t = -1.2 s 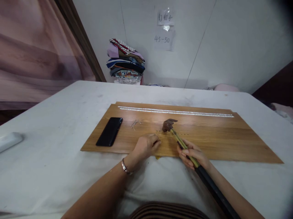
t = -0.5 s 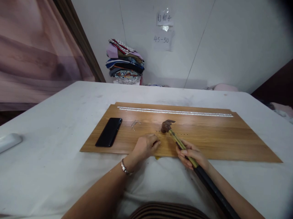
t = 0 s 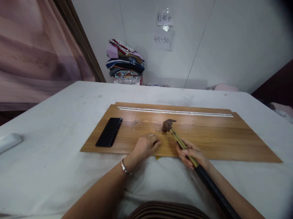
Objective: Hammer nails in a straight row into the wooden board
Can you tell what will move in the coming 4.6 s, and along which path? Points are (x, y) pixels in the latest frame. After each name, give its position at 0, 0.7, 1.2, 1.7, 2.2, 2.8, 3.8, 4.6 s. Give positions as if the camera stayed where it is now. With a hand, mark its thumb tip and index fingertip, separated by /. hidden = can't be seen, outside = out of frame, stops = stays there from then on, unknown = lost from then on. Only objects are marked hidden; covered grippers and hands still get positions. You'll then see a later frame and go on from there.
right hand: (182, 151)/(176, 145) (181, 151)/(176, 144) (182, 151)/(177, 145) (182, 151)/(176, 145) (182, 151)/(178, 146) (182, 152)/(178, 147) (182, 152)/(177, 146) (185, 150)/(183, 148)

